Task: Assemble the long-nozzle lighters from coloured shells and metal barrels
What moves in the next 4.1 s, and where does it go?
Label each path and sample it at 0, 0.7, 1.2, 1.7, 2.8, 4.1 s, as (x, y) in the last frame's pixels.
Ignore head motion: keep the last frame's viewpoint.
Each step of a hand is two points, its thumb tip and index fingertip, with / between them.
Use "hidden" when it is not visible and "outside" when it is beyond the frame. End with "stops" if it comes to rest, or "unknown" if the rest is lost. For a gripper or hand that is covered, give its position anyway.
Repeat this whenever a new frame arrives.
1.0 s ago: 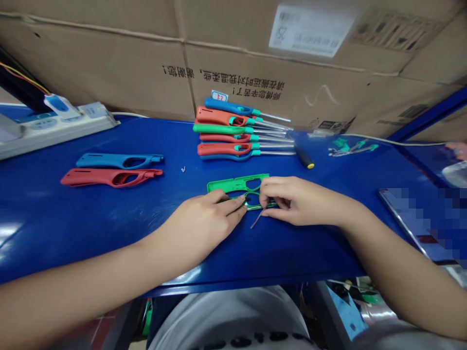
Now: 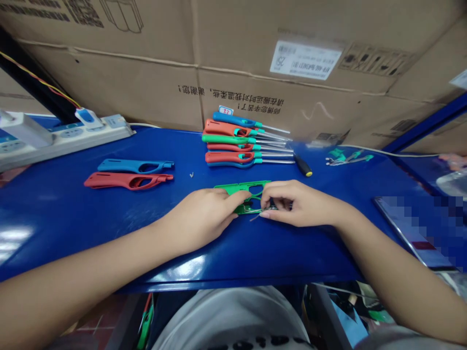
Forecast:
teal plastic trigger: hidden hidden hidden (327, 157) (288, 183) (255, 202)
left hand: (234, 212)/(247, 198) (240, 215)/(249, 213) (243, 214)/(250, 215) (247, 218)/(248, 219) (247, 218)/(244, 220) (243, 213)/(243, 203)
right hand: (263, 218)/(265, 214) (334, 163)/(334, 154) (329, 155)/(327, 149) (320, 160)/(317, 158) (297, 175)/(290, 175) (265, 207)/(264, 209)

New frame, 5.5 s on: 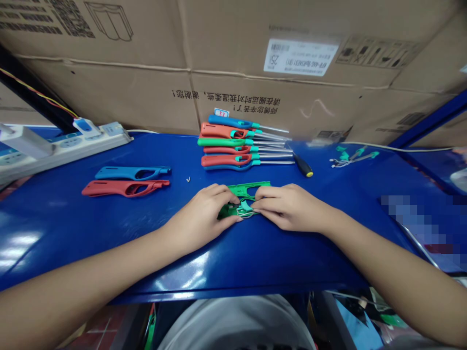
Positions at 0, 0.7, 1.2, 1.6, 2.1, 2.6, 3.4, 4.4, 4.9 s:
green lighter shell with metal barrel: (250, 207) (249, 209) (248, 211) (251, 212) (250, 213) (250, 213) (252, 210) (257, 210) (260, 208)
teal plastic trigger: (245, 207) (246, 208) (246, 210) (246, 212) (247, 211) (247, 210) (249, 210) (256, 211) (256, 211)
left hand: (240, 218)/(239, 207) (241, 219)/(240, 207) (241, 220)/(240, 207) (242, 223)/(247, 205) (245, 215)/(243, 215) (246, 213)/(247, 213) (242, 211)/(253, 207) (241, 219)/(250, 204) (238, 219)/(249, 208)
right hand: (259, 210)/(254, 212) (259, 212)/(257, 213) (258, 216)/(259, 218) (256, 219)/(250, 204) (257, 221)/(250, 211) (256, 221)/(251, 209) (258, 218)/(251, 208) (266, 203)/(262, 200) (347, 151)/(344, 143)

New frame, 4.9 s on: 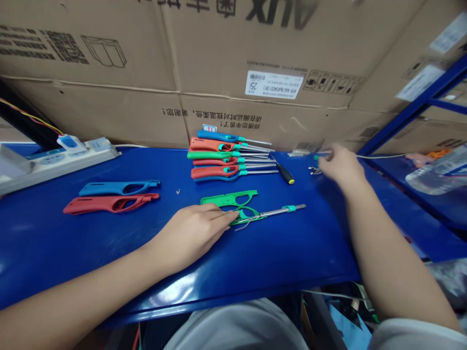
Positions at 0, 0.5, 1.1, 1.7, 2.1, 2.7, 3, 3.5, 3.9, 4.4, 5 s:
small white piezo igniter: hidden hidden (296, 159) (295, 157) (239, 208) (230, 203) (230, 203) (230, 206) stops
left hand: (228, 227)/(238, 216) (224, 226)/(240, 215) (230, 230)/(243, 219) (229, 216)/(237, 204) (237, 220)/(242, 198) (232, 208)/(230, 212) (233, 207)/(229, 214) (231, 207)/(230, 214) stops
right hand: (321, 161)/(317, 154) (305, 161)/(305, 151) (298, 166)/(290, 161) (293, 163)/(292, 159) (239, 214)/(236, 207) (249, 235)/(245, 236) (245, 218)/(248, 219) (240, 216)/(246, 208) (239, 210)/(239, 211) stops

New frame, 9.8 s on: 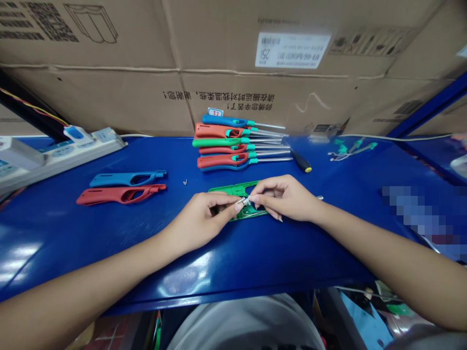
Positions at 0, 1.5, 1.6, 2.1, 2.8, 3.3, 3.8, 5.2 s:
small white piezo igniter: (245, 201) (238, 212) (238, 212) (240, 212) (241, 212) (240, 212) (239, 214) (237, 216)
left hand: (244, 208)/(250, 210) (231, 219)/(233, 219) (231, 220)/(234, 220) (234, 216)/(235, 217) (237, 215)/(237, 215) (234, 216)/(235, 216) (232, 221)/(235, 221) (227, 223)/(230, 224)
right hand: (248, 200)/(252, 203) (251, 201)/(246, 201) (251, 201)/(245, 201) (251, 220)/(247, 211) (248, 216)/(248, 210) (249, 219)/(247, 207) (251, 219)/(245, 212) (252, 222)/(236, 212)

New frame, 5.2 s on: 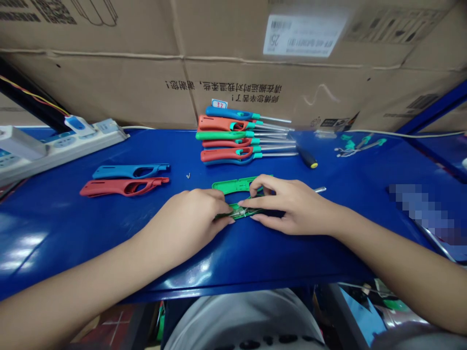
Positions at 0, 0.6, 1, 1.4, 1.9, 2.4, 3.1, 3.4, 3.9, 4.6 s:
green lighter shell with metal barrel: (252, 207) (252, 207) (251, 206) (252, 205) (253, 205) (253, 204) (254, 203) (255, 203) (255, 203) (259, 200)
left hand: (231, 218)/(234, 218) (231, 214)/(234, 218) (229, 215)/(232, 219) (238, 215)/(239, 211) (239, 218)/(250, 213) (239, 219)/(253, 212) (238, 219)/(256, 211) (239, 219)/(255, 212) (237, 218)/(253, 212) (240, 215)/(257, 210)
right hand: (256, 217)/(240, 207) (257, 225)/(239, 213) (262, 224)/(245, 217) (269, 208)/(261, 204) (269, 211)/(268, 209) (272, 211)/(267, 212) (273, 206)/(269, 208) (276, 203)/(272, 207) (275, 204)/(267, 204) (271, 189)/(263, 188)

